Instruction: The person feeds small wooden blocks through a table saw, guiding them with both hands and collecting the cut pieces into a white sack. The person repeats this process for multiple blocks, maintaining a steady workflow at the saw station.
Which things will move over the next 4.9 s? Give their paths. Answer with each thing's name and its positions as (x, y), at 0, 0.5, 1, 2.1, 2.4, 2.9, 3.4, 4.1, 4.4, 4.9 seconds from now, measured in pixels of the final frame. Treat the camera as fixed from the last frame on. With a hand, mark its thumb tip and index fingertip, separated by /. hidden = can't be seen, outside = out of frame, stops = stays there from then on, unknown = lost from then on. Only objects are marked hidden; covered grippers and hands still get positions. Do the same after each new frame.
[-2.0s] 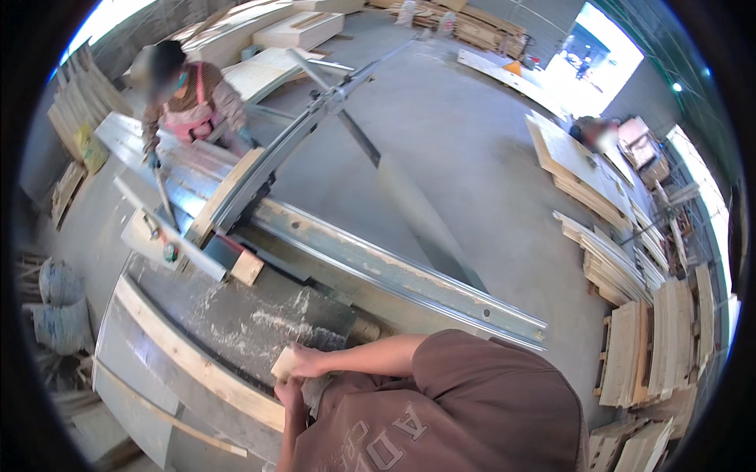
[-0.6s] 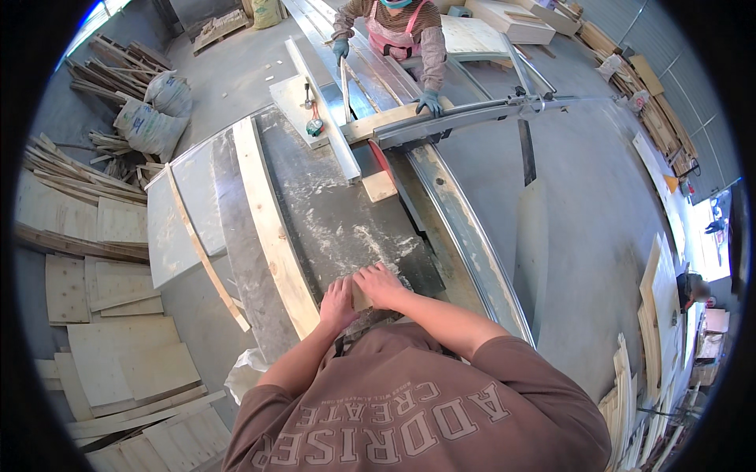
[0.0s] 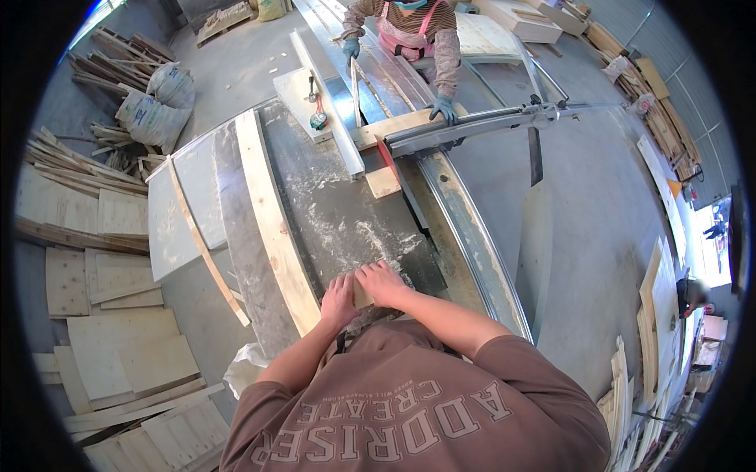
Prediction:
small square wooden block: (360, 293) (360, 293) (360, 293) (362, 294) (358, 302) (369, 303) (369, 303) (347, 298) (337, 295) (316, 290)
small square wooden block: (383, 182) (383, 182) (383, 182) (389, 237) (360, 286) (365, 291) (364, 292) (345, 294) (336, 295) (318, 297)
small square wooden block: hidden (388, 197) (388, 197) (388, 197) (388, 197) (388, 197) (364, 251) (360, 284) (362, 283) (329, 312)
left hand: (360, 309)/(352, 275) (359, 311)/(351, 275) (359, 311)/(351, 275) (345, 301)/(321, 288) (352, 298)/(338, 291) (359, 304)/(340, 296) (354, 301)/(346, 292) (359, 285)/(359, 281) (361, 285)/(363, 285) (335, 314)/(324, 300)
right hand: (374, 298)/(362, 276) (374, 297)/(361, 275) (374, 297)/(361, 275) (389, 259)/(403, 233) (378, 302)/(360, 273) (381, 218)/(409, 206) (381, 274)/(382, 236) (364, 276)/(362, 275) (370, 275)/(363, 281) (342, 302)/(331, 274)

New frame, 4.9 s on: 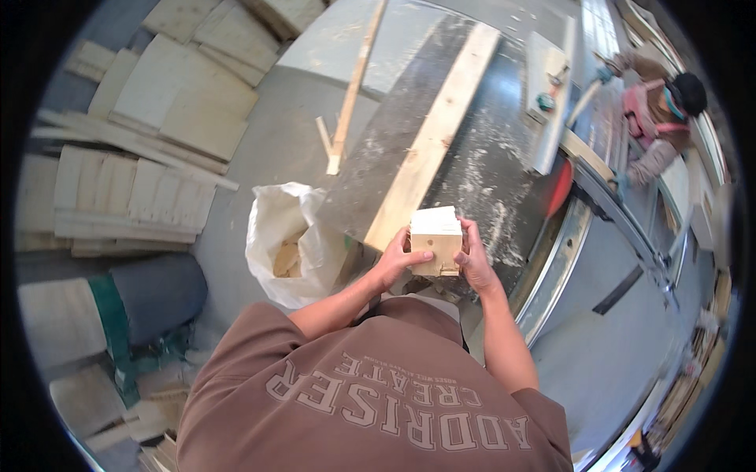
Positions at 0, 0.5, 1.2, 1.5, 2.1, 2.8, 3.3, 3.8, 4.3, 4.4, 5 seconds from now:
small square wooden block: (435, 250) (259, 209) (289, 235) hidden hidden hidden hidden hidden hidden hidden hidden
small square wooden block: hidden hidden hidden hidden (544, 216) (544, 216) (544, 216) (524, 216) (451, 254) (453, 255) hidden
white woven sack: (292, 244) (278, 250) (276, 227) (320, 235) stops
left hand: (430, 253)/(424, 228) (252, 229)/(247, 226) (237, 266)/(235, 273) (302, 209)/(286, 196) (410, 216)/(393, 176) (399, 212)/(379, 171) (394, 216)/(371, 183) (383, 220)/(362, 192) (439, 234)/(446, 247) (443, 247)/(449, 251) (288, 216)/(272, 207)
right hand: (455, 256)/(454, 218) (266, 219)/(286, 185) (304, 265)/(312, 254) (392, 230)/(401, 227) (452, 275)/(457, 276) (461, 267)/(462, 271) (509, 227)/(533, 239) (499, 227)/(525, 229) (432, 277)/(463, 246) (432, 276)/(465, 245) (425, 268)/(451, 244)

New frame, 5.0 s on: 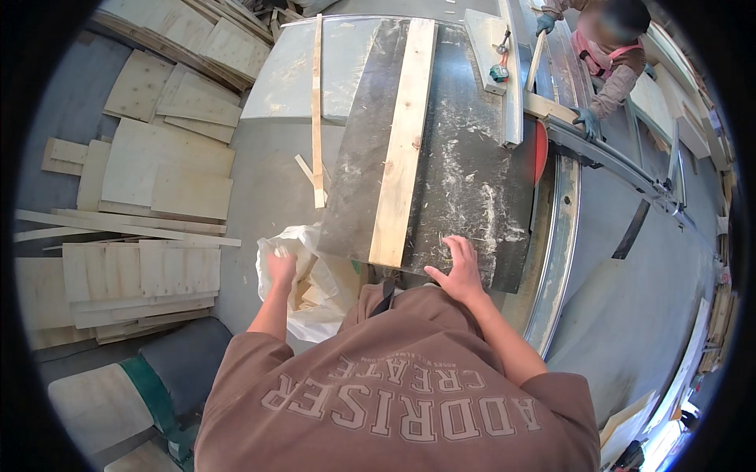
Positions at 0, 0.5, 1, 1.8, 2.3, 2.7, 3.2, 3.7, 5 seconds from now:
small square wooden block: hidden hidden (538, 128) (538, 128) (485, 223) (470, 250) stops
left hand: (294, 256)/(279, 250) (358, 234)/(351, 237) (438, 263)/(437, 236) (424, 270)/(418, 245) (424, 273)/(420, 249) (449, 265)/(442, 241) (449, 263)/(445, 245) (447, 271)/(443, 245) (446, 275)/(443, 244)
right hand: (429, 269)/(447, 240) (444, 255)/(450, 254) (451, 269)/(455, 266) (503, 208)/(529, 213) (473, 246)/(493, 219) (463, 263)/(478, 235) (460, 265)/(481, 246) (464, 265)/(472, 240) (471, 251)/(472, 236)

